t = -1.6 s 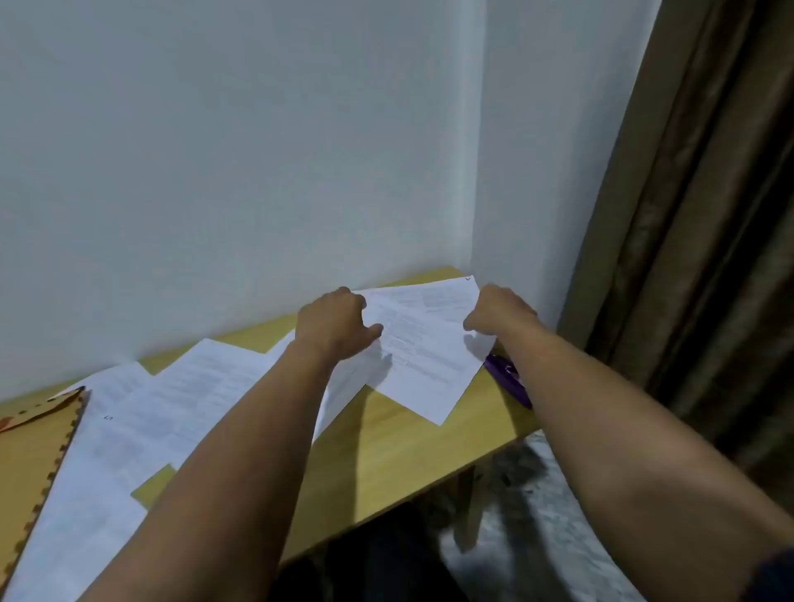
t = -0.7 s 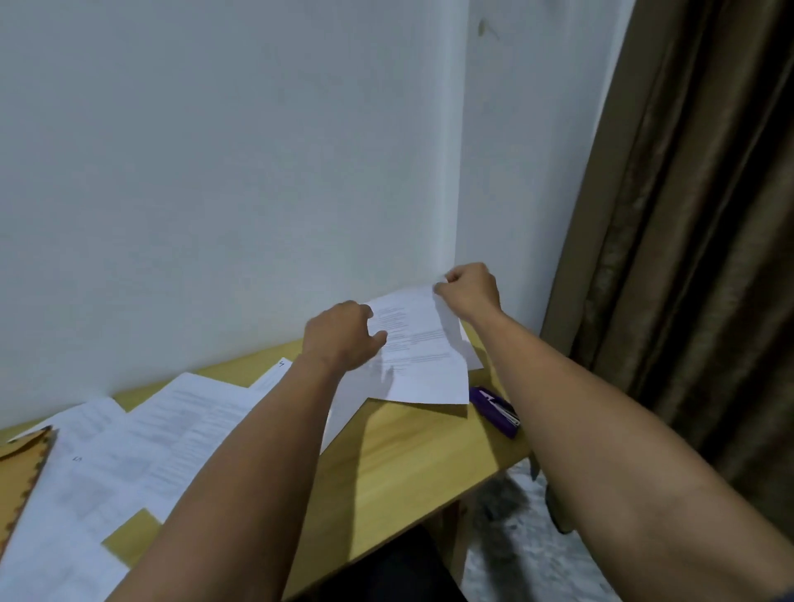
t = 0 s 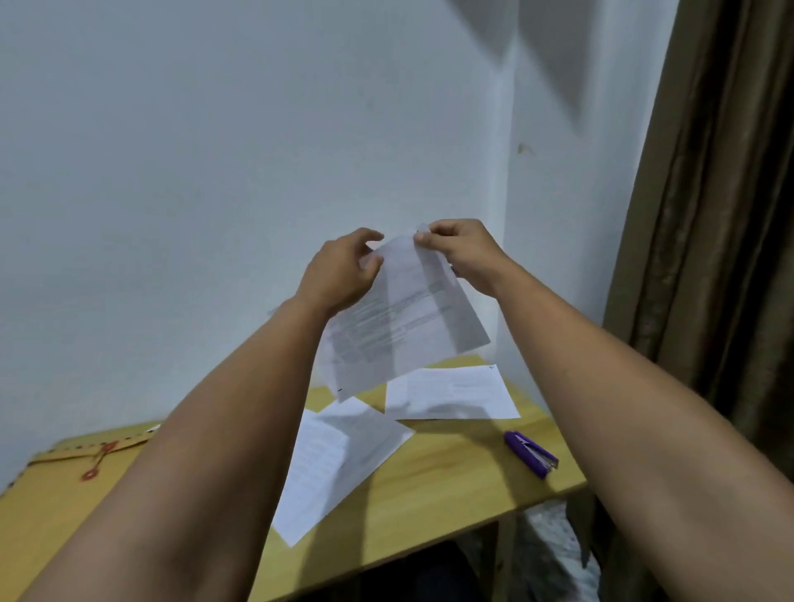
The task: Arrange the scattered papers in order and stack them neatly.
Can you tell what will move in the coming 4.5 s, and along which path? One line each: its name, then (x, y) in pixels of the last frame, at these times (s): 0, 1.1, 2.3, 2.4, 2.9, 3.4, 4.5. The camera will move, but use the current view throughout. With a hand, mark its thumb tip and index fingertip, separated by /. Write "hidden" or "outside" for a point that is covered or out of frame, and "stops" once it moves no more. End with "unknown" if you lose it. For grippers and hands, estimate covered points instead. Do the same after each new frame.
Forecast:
printed sheet numbered 1: (391, 317) (392, 418) (383, 334) (370, 327) (305, 382) (333, 475) (338, 487)
printed sheet numbered 2: (450, 393) (464, 396) (453, 289) (446, 281) hidden hidden hidden
left hand: (378, 257)/(381, 239) (378, 373)/(393, 367) (366, 276)/(386, 264) (353, 260)/(374, 247) (296, 291)/(313, 276) (324, 406)/(326, 410) (331, 423)/(336, 415)
right hand: (416, 236)/(414, 246) (487, 371)/(497, 365) (442, 251)/(439, 248) (424, 239)/(420, 237) (361, 283)/(352, 287) (372, 392)/(364, 392) (376, 410)/(373, 410)

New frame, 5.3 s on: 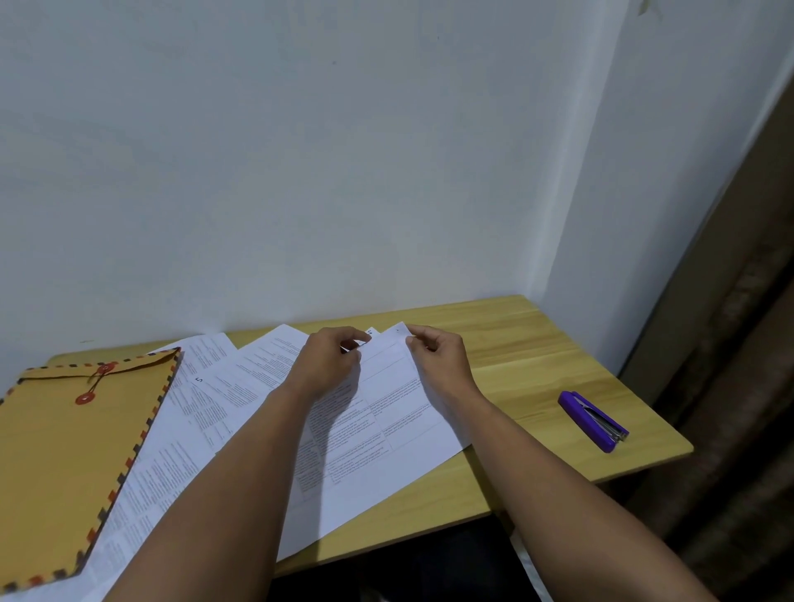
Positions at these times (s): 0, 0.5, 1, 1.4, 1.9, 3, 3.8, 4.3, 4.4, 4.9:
printed sheet numbered 1: (362, 428) (353, 424) (345, 423) (343, 425) (313, 409) (45, 458) (78, 470) (89, 469) (88, 459) (96, 397)
printed sheet numbered 3: (198, 354) (198, 354) (198, 354) (198, 354) (198, 354) (198, 354) (194, 348) (189, 323) (187, 305) (269, 236)
left hand: (355, 353)/(369, 341) (346, 339)/(358, 327) (348, 332)/(355, 326) (347, 330)/(356, 329) (313, 314)/(322, 311) (14, 355)/(32, 356) (57, 394)/(83, 380) (61, 388)/(82, 379) (64, 376)/(85, 374) (59, 298)/(77, 304)
right hand: (411, 343)/(400, 329) (414, 346)/(402, 317) (411, 350)/(402, 320) (409, 352)/(396, 324) (392, 331)/(385, 305) (205, 327)/(196, 323) (224, 329)/(213, 317) (228, 266)/(224, 266) (227, 252)/(224, 252) (346, 204)/(347, 200)

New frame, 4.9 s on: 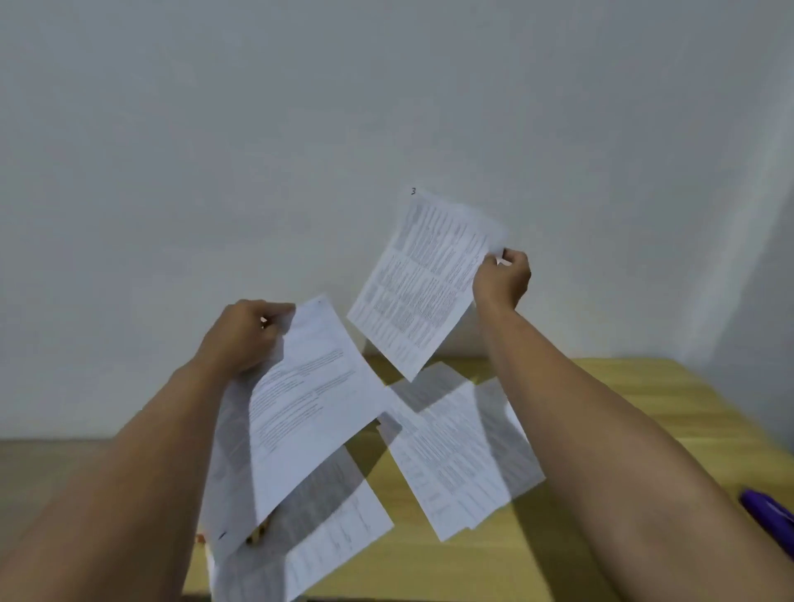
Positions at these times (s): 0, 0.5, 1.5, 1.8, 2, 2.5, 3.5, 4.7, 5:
printed sheet numbered 1: (288, 403) (479, 442) (499, 433) (513, 431) (529, 423) (521, 397) (499, 475) (497, 480) (491, 482)
printed sheet numbered 3: (424, 283) (603, 447) (596, 491) (627, 451) (661, 424) (637, 352) hidden hidden hidden
left hand: (277, 322)/(285, 327) (481, 355)/(480, 358) (503, 357)/(509, 367) (519, 351)/(527, 351) (534, 337)/(540, 333) (534, 294)/(552, 287) (498, 390)/(516, 386) (502, 394)/(509, 392) (499, 394)/(510, 388)
right hand: (498, 259)/(499, 254) (654, 423)/(674, 420) (596, 425)/(625, 416) (651, 407)/(644, 395) (678, 364)/(696, 377) (640, 319)/(629, 326) (558, 409)/(542, 408) (558, 415)/(546, 393) (558, 420)/(548, 391)

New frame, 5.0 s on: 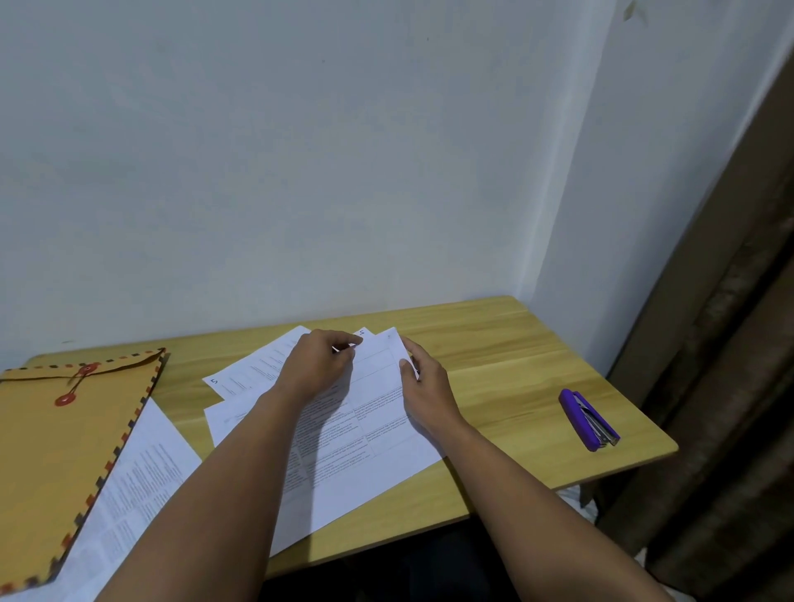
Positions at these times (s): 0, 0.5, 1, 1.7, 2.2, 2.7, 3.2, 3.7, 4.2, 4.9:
printed sheet numbered 1: (347, 434) (345, 434) (340, 432) (336, 428) (334, 430) (328, 429) (324, 436) (300, 426) (287, 430) (289, 442)
printed sheet numbered 4: (227, 418) (227, 418) (227, 418) (227, 418) (227, 418) (227, 418) (227, 418) (227, 418) (227, 418) (360, 346)
left hand: (350, 348)/(361, 340) (347, 343)/(358, 345) (342, 342)/(357, 338) (330, 350)/(342, 356) (319, 350)/(337, 347) (323, 347)/(341, 339) (328, 342)/(345, 335) (293, 329)/(310, 321) (279, 329)/(298, 319) (285, 350)/(303, 343)
right hand: (405, 362)/(397, 337) (403, 364)/(404, 329) (405, 368)/(398, 335) (408, 372)/(397, 339) (407, 368)/(398, 336) (403, 363)/(394, 333) (392, 362)/(386, 328) (390, 368)/(378, 349) (395, 358)/(387, 342) (378, 369)/(399, 356)

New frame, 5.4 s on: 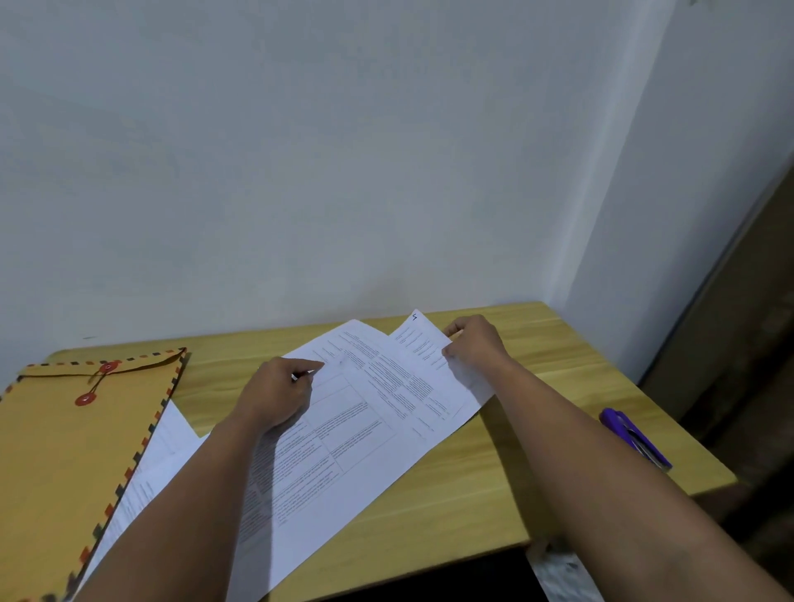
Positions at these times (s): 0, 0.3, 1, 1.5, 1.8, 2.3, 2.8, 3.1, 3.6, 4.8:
printed sheet numbered 1: (304, 469) (313, 470) (326, 451) (335, 438) (351, 418) (360, 398) (362, 436) (362, 364) (373, 363) (400, 428)
printed sheet numbered 4: (434, 362) (444, 344) (466, 304) (454, 278) (420, 296) (445, 323) (437, 344) (458, 312) hidden hidden
left hand: (305, 374)/(321, 365) (312, 365)/(327, 356) (328, 348)/(342, 342) (342, 333)/(360, 328) (356, 311)/(372, 302) (352, 295)/(371, 285) (370, 337)/(390, 331) (358, 268)/(375, 260) (360, 257)/(390, 249) (396, 347)/(403, 349)
right hand: (455, 355)/(448, 349) (454, 317)/(450, 318) (501, 233)/(496, 235) (506, 208)/(498, 198) (486, 232)/(481, 227) (440, 307)/(436, 305) (435, 347)/(427, 348) (447, 289)/(440, 290) (426, 292)/(424, 301) (443, 364)/(441, 362)

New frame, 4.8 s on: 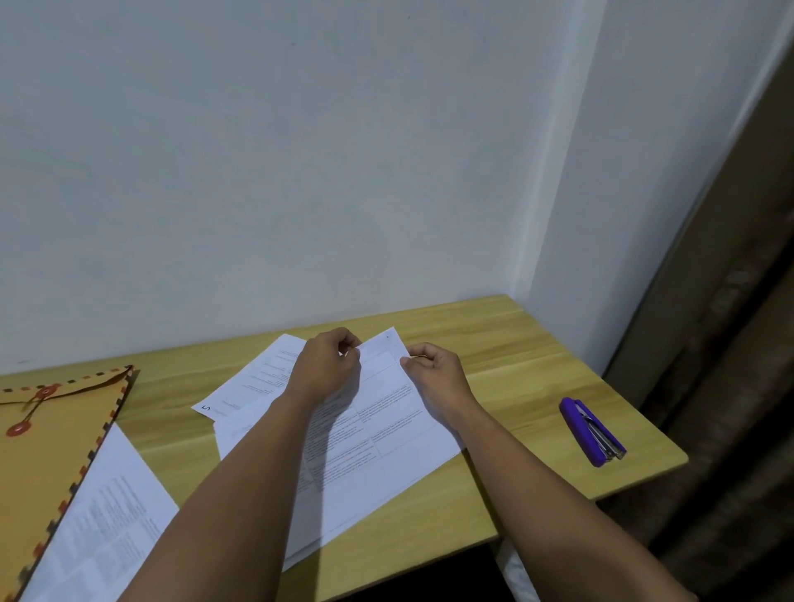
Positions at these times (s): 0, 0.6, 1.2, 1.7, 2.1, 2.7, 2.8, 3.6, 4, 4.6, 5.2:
printed sheet numbered 1: (360, 434) (358, 435) (356, 438) (355, 440) (352, 442) (326, 440) (323, 442) (231, 408) (85, 390) (135, 498) (151, 489)
printed sheet numbered 5: (261, 385) (261, 385) (261, 385) (261, 385) (261, 385) (261, 385) (261, 385) (261, 385) (261, 385) (318, 405) (336, 424)
left hand: (353, 351)/(359, 353) (351, 354)/(356, 356) (351, 358)/(357, 359) (353, 354)/(364, 348) (352, 350)/(364, 346) (308, 354)/(333, 358) (299, 360)/(309, 369) (178, 300)/(200, 320) outside/(32, 227) (91, 417)/(111, 410) (118, 414)/(139, 408)
right hand: (403, 365)/(400, 363) (402, 368)/(403, 365) (403, 371)/(403, 366) (401, 367)/(391, 345) (402, 365)/(394, 337) (400, 371)/(381, 342) (399, 373)/(376, 345) (334, 332)/(305, 299) (254, 289)/(225, 251) (271, 389)/(263, 377) (276, 374)/(284, 347)

